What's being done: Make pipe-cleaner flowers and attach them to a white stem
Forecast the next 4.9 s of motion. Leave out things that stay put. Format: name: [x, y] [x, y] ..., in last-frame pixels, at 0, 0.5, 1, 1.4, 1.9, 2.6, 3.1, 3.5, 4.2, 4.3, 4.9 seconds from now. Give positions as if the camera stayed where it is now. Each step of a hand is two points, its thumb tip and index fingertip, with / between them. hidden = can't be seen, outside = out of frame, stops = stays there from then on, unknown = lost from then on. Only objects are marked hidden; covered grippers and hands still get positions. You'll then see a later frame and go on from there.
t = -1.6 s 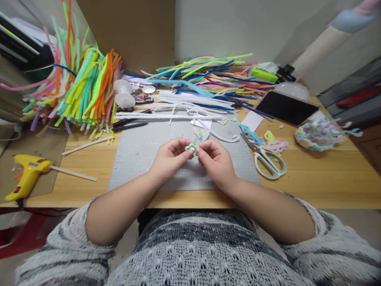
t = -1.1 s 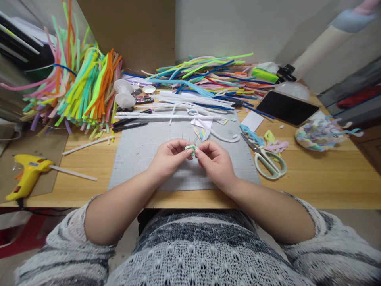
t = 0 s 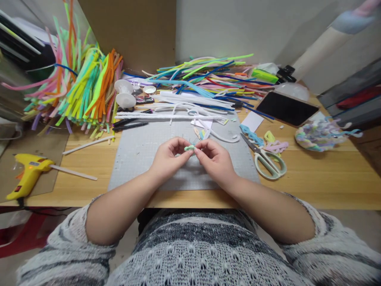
mint green pipe-cleaner flower: [190, 148] [190, 149] [190, 149] [190, 150] [192, 149] [189, 148] [163, 138] [162, 138] stops
yellow pipe-cleaner flower: hidden hidden hidden hidden hidden hidden [170, 148] [172, 148] [190, 146] stops
left hand: [194, 151]/[191, 148] [195, 153]/[191, 149] [195, 152]/[191, 150] [195, 152]/[192, 151] [193, 148]/[189, 148] [188, 143]/[185, 143] [160, 134]/[160, 130] [172, 149]/[172, 148] [196, 152]/[191, 145] [196, 150]/[192, 145] [194, 149]/[188, 146]
right hand: [195, 150]/[195, 151] [194, 151]/[193, 152] [193, 150]/[194, 152] [194, 150]/[195, 154] [200, 149]/[197, 141] [196, 148]/[191, 142] [194, 149]/[191, 145] [195, 148]/[192, 145] [196, 146]/[195, 148] [196, 146]/[195, 146] [196, 154]/[192, 152]

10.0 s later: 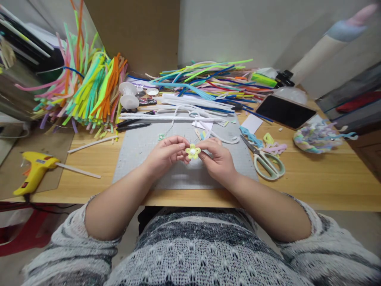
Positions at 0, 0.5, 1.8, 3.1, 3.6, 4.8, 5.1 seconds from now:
yellow pipe-cleaner flower: [193, 152] [194, 153] [147, 142] stops
left hand: [188, 146]/[189, 147] [194, 154]/[192, 149] [179, 148]/[180, 143] [196, 155]/[190, 153] [193, 150]/[186, 148] [194, 154]/[190, 152] [194, 153]/[190, 151]

